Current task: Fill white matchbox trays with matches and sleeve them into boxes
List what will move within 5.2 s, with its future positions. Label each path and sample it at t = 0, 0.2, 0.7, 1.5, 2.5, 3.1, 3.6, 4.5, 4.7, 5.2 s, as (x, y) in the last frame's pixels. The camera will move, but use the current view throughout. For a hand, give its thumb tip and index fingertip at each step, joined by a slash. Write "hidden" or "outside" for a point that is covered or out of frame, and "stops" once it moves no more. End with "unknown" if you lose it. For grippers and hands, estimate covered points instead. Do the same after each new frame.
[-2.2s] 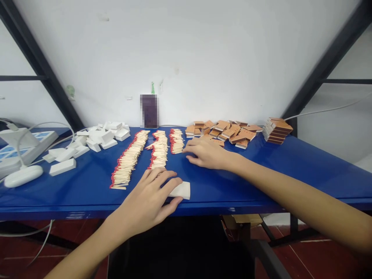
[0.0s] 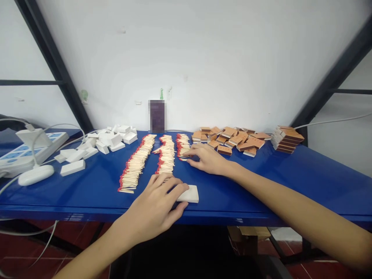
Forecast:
small bunch of red-tipped matches: (185, 159) (185, 159) (186, 160) (186, 159) (186, 161) (189, 167) (191, 167) (190, 167) stops
right hand: (187, 160)/(182, 158) (188, 160)/(183, 159) (188, 160)/(185, 160) (188, 160)/(183, 157) (189, 162)/(187, 164) (193, 169)/(185, 168) (192, 170)/(183, 170) (193, 168)/(194, 168) (190, 169)/(192, 168) (188, 160)/(183, 158)

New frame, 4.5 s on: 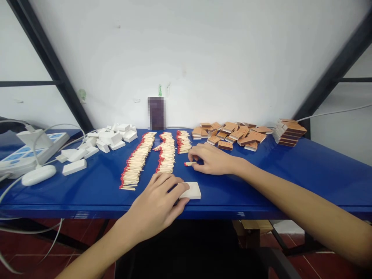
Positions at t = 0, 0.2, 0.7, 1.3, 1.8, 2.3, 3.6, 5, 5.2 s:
right hand: (194, 164)/(195, 163) (191, 165)/(192, 164) (188, 156)/(184, 154) (189, 155)/(183, 154) (189, 154)/(185, 155) (190, 153)/(187, 157) (191, 157)/(184, 158) stops

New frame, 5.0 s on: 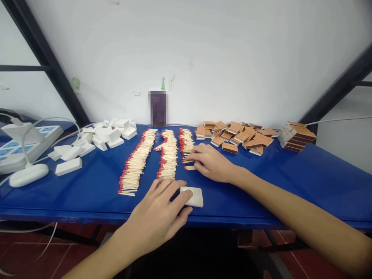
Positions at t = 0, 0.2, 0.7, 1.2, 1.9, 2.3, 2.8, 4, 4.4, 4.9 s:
left hand: (187, 206)/(192, 198) (186, 205)/(192, 197) (186, 211)/(192, 201) (185, 203)/(189, 192) (179, 205)/(186, 192) (180, 204)/(185, 193) (179, 205)/(186, 194) (178, 209)/(187, 196) (177, 210)/(186, 195) (177, 208)/(185, 193)

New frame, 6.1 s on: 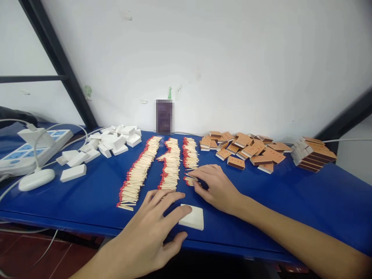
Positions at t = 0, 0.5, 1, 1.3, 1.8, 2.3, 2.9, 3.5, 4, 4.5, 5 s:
left hand: (179, 225)/(193, 213) (186, 223)/(195, 209) (187, 224)/(196, 210) (186, 227)/(195, 211) (187, 230)/(195, 212) (186, 228)/(195, 212) stops
right hand: (194, 181)/(188, 178) (193, 182)/(185, 179) (195, 181)/(188, 179) (201, 180)/(188, 178) (202, 180)/(188, 177) (199, 180)/(188, 177) (193, 184)/(187, 182) (194, 184)/(191, 183) (195, 184)/(189, 183) (196, 184)/(188, 184) (195, 186)/(187, 186)

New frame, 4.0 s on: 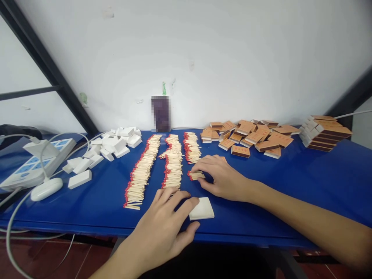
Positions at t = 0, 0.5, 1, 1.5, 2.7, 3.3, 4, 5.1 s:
white matchbox tray: (201, 208) (201, 208) (201, 208) (200, 208) (200, 207) (201, 206) (200, 207) (199, 199)
left hand: (192, 220)/(199, 204) (193, 219)/(200, 204) (194, 220)/(200, 205) (194, 220)/(200, 206) (182, 218)/(202, 205) (195, 249)/(208, 220) (196, 253)/(204, 229) (197, 240)/(205, 213)
right hand: (199, 178)/(193, 177) (200, 178)/(192, 178) (200, 179)/(191, 181) (197, 178)/(195, 182) (198, 175)/(194, 178) (200, 176)/(196, 180) (202, 175)/(198, 178) (205, 175)/(201, 177)

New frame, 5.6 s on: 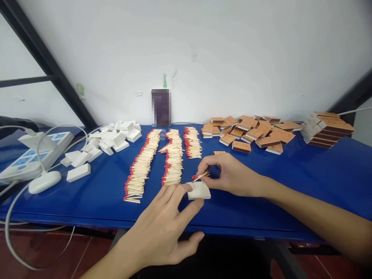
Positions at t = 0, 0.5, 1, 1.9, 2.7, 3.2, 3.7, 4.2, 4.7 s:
white matchbox tray: (198, 191) (196, 190) (198, 191) (199, 187) (197, 186) (199, 185) (197, 174) (198, 172) (199, 183)
small bunch of red-tipped matches: (201, 176) (197, 190) (196, 188) (199, 187) (197, 187) (199, 186) (197, 177) (197, 175) (199, 187)
left hand: (196, 229)/(204, 201) (192, 223)/(198, 209) (192, 217)/(200, 195) (194, 216)/(199, 197) (182, 212)/(169, 226) (179, 212)/(163, 227) (181, 217)/(167, 232) (180, 216)/(168, 229) (195, 225)/(195, 225)
right hand: (202, 178)/(200, 180) (203, 191)/(198, 194) (201, 190)/(194, 193) (196, 173)/(205, 179) (201, 187)/(198, 184) (201, 194)/(186, 184) (199, 179)/(195, 177) (197, 179)/(197, 175) (201, 188)/(196, 180)

